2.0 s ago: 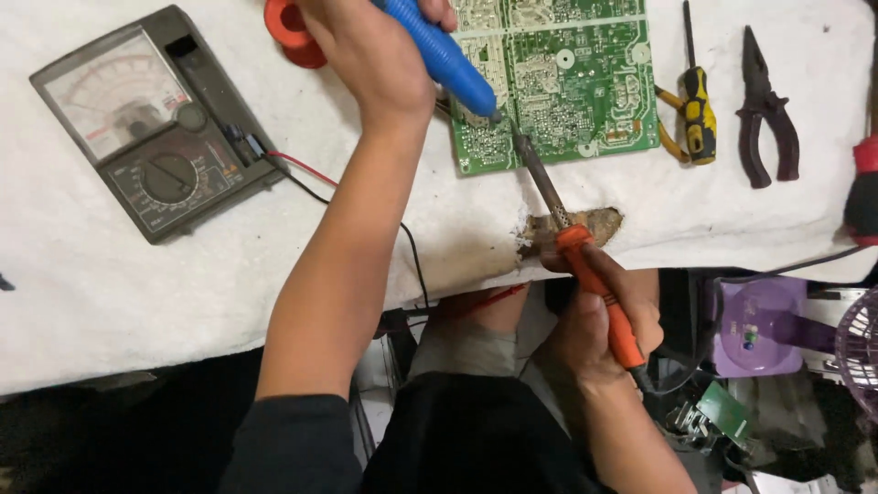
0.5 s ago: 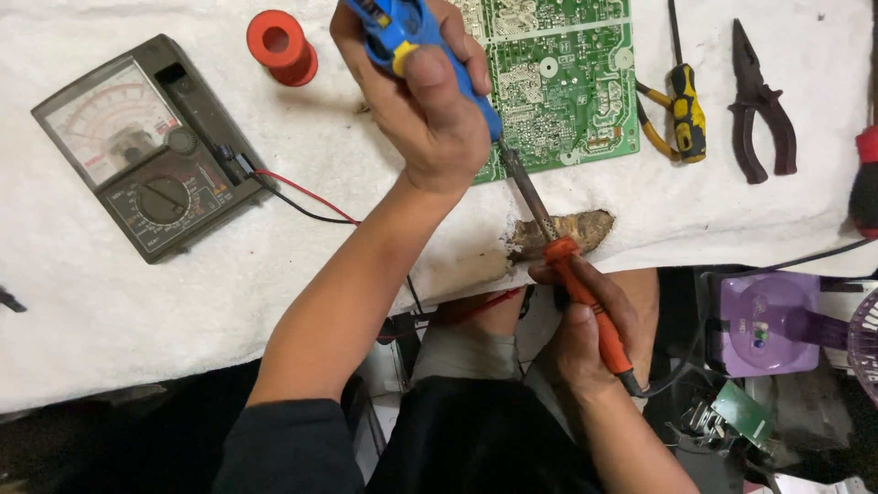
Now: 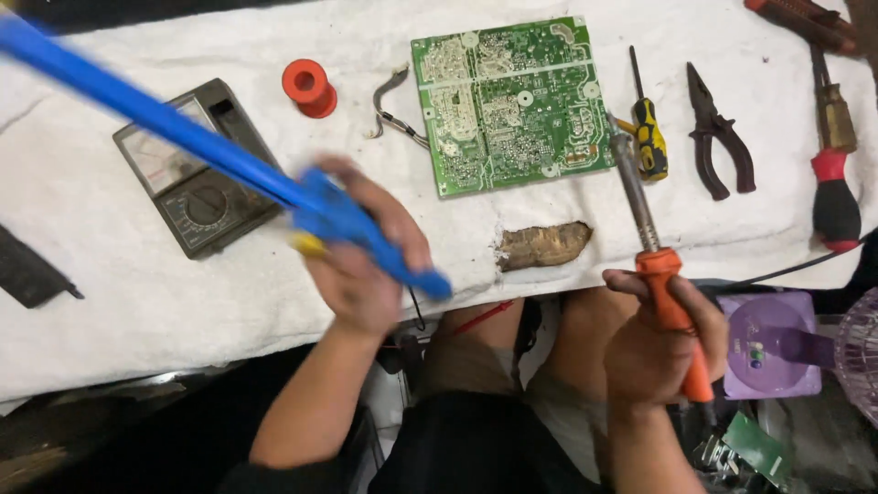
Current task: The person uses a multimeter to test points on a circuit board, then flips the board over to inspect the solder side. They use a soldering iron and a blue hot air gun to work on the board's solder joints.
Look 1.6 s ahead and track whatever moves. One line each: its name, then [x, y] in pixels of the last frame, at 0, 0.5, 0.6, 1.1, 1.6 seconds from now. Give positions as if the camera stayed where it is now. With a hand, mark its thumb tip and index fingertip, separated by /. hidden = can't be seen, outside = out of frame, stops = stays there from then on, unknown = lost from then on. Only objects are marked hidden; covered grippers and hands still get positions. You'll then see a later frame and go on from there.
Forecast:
blue desoldering pump: [302, 199] [517, 410] [513, 374] [392, 58] [437, 72]
orange-handled soldering iron: [660, 272] [505, 333] [547, 280] [555, 238] [543, 224]
left hand: [321, 235]/[341, 179] [509, 422]/[516, 377] [518, 384]/[526, 351] [372, 48]/[419, 33] [391, 53]/[412, 48]
right hand: [686, 349]/[677, 289] [554, 402]/[507, 347] [596, 348]/[552, 293] [578, 276]/[576, 238] [555, 263]/[554, 222]

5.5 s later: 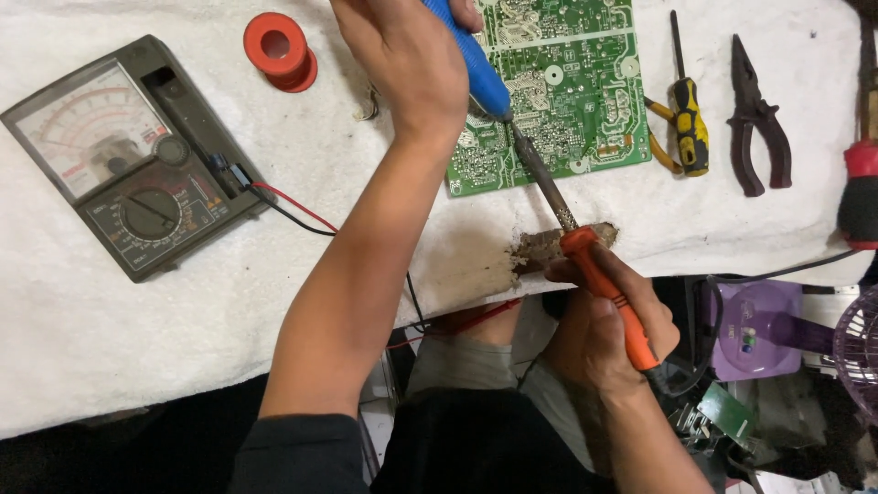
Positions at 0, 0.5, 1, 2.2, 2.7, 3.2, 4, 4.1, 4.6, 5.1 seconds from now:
blue desoldering pump: [456, 38] [488, 32] [447, 76] outside [467, 59] stops
orange-handled soldering iron: [582, 251] [582, 251] [685, 246] [748, 244] [616, 271] [610, 282] [608, 278] [609, 278] [636, 288] [631, 284]
green circuit board: [539, 80] [539, 80] [539, 80] [539, 80] [548, 96] stops
left hand: outside outside outside [471, 19]/outside [505, 108]/[448, 47] [503, 125]/[450, 43] [501, 126]/[448, 45] [503, 127]/[450, 38] stops
right hand: [601, 299]/[601, 250] [601, 299]/[598, 252] [717, 315]/[713, 258] [778, 340]/[772, 260] [613, 314]/[634, 283] [609, 318]/[621, 294] [606, 315]/[619, 291] [603, 312]/[616, 291] [641, 324]/[648, 298] [638, 325]/[649, 294]

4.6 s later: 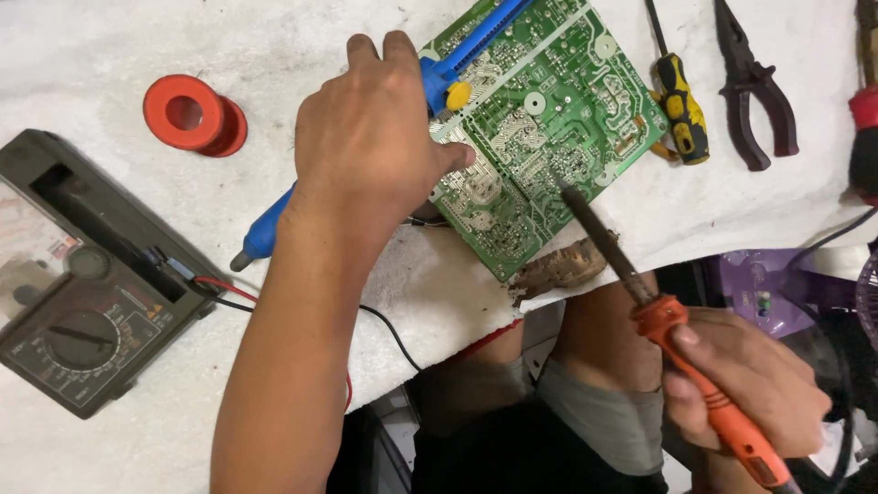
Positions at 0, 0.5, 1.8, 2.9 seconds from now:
blue desoldering pump: [427, 89] [426, 89] [582, 453] [434, 144]
orange-handled soldering iron: [663, 324] [654, 317] [700, 400] [672, 288]
left hand: [477, 157]/[401, 72] [477, 153]/[400, 66] [571, 447]/[582, 418] [334, 116]/[453, 115]
right hand: [676, 368]/[678, 334] [672, 366]/[677, 327] outside/[697, 398] [731, 337]/[708, 285]

